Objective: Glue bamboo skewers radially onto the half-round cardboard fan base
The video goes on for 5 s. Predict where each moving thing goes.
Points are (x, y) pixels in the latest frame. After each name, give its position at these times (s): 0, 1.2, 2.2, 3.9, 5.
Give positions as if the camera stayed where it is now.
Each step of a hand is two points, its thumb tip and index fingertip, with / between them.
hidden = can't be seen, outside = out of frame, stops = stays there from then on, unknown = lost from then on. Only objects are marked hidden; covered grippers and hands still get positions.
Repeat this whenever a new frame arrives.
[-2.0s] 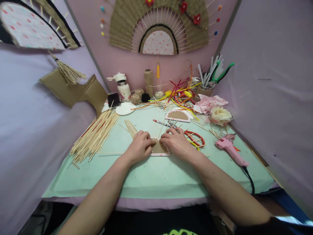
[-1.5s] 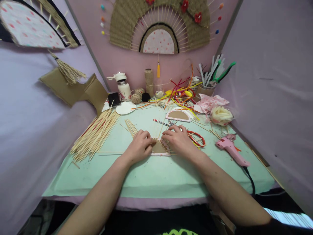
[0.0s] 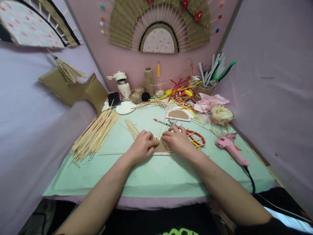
pink hot glue gun: (232, 149) (232, 149) (232, 149) (230, 146) (241, 138)
left hand: (152, 145)/(160, 145) (152, 145)/(160, 145) (153, 143)/(159, 143) (161, 124)/(160, 127) (149, 120)/(149, 125)
right hand: (165, 141)/(162, 141) (165, 141)/(162, 142) (167, 138)/(163, 138) (228, 146)/(230, 140) (237, 141)/(233, 143)

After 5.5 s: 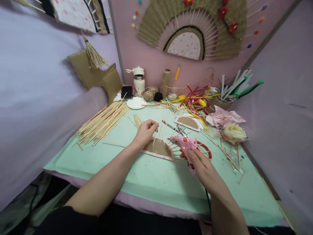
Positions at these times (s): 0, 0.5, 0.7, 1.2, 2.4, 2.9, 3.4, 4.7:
pink hot glue gun: (188, 148) (182, 146) (182, 147) (181, 146) (180, 148) (182, 148) (180, 147) (235, 164)
right hand: (187, 149)/(185, 159) (180, 147)/(183, 158) (179, 147)/(180, 156) (179, 146)/(178, 155) (179, 150)/(179, 160) (180, 149)/(181, 160) (178, 149)/(179, 158) (232, 166)/(244, 169)

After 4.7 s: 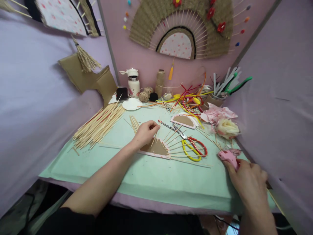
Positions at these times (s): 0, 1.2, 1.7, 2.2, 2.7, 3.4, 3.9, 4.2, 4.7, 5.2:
thin bamboo skewer: (154, 138) (161, 139) (161, 140) (161, 140) (166, 132) stops
left hand: (160, 126)/(157, 130) (165, 126)/(165, 129) (165, 127)/(165, 130) (165, 127)/(164, 130) (162, 122)/(161, 125) (155, 137)/(160, 138) (158, 143)/(160, 144) stops
right hand: (227, 161)/(238, 163) (177, 132)/(180, 128) (178, 132)/(181, 128) (178, 132)/(181, 128) (180, 132)/(180, 128) (171, 138)/(163, 136) (169, 139)/(161, 137) (168, 140)/(161, 138) stops

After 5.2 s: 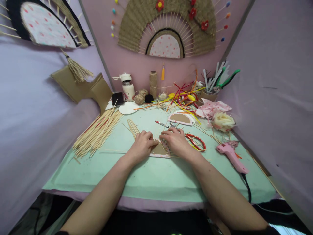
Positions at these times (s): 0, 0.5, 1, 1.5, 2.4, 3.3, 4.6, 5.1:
pink hot glue gun: (231, 155) (231, 155) (231, 155) (231, 155) hidden (229, 152) (171, 144) (169, 143)
left hand: (158, 144)/(159, 145) (157, 144)/(159, 145) (158, 143)/(159, 145) (158, 143)/(159, 145) (156, 126)/(153, 132) (158, 123)/(157, 126) (148, 124)/(148, 128) (148, 124)/(148, 128)
right hand: (164, 140)/(160, 139) (164, 140)/(159, 139) (163, 140)/(159, 139) (164, 139)/(160, 140) (216, 143)/(210, 137) (229, 154)/(234, 156) (168, 142)/(172, 153) (167, 141)/(170, 152)

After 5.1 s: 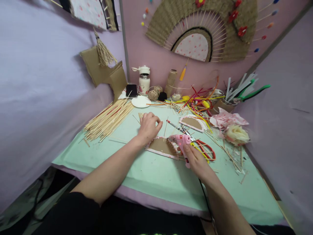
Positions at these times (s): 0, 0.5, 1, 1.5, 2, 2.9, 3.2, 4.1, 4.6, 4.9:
pink hot glue gun: (183, 144) (183, 145) (183, 146) (183, 147) (201, 151) (242, 169) (243, 168) (249, 170) stops
left hand: (161, 121)/(160, 125) (161, 122)/(160, 125) (161, 122)/(159, 125) (161, 122)/(159, 126) (160, 122)/(159, 126) (170, 124)/(167, 127) (170, 124)/(168, 127) (171, 126)/(168, 127) (164, 124)/(165, 124) (162, 132)/(169, 130)
right hand: (182, 142)/(181, 154) (182, 143)/(183, 155) (181, 146)/(184, 158) (181, 146)/(183, 159) (201, 153)/(194, 164) (247, 169)/(258, 168) (237, 165)/(245, 160) (235, 165)/(238, 160) (214, 144)/(212, 137) (183, 132)/(175, 129)

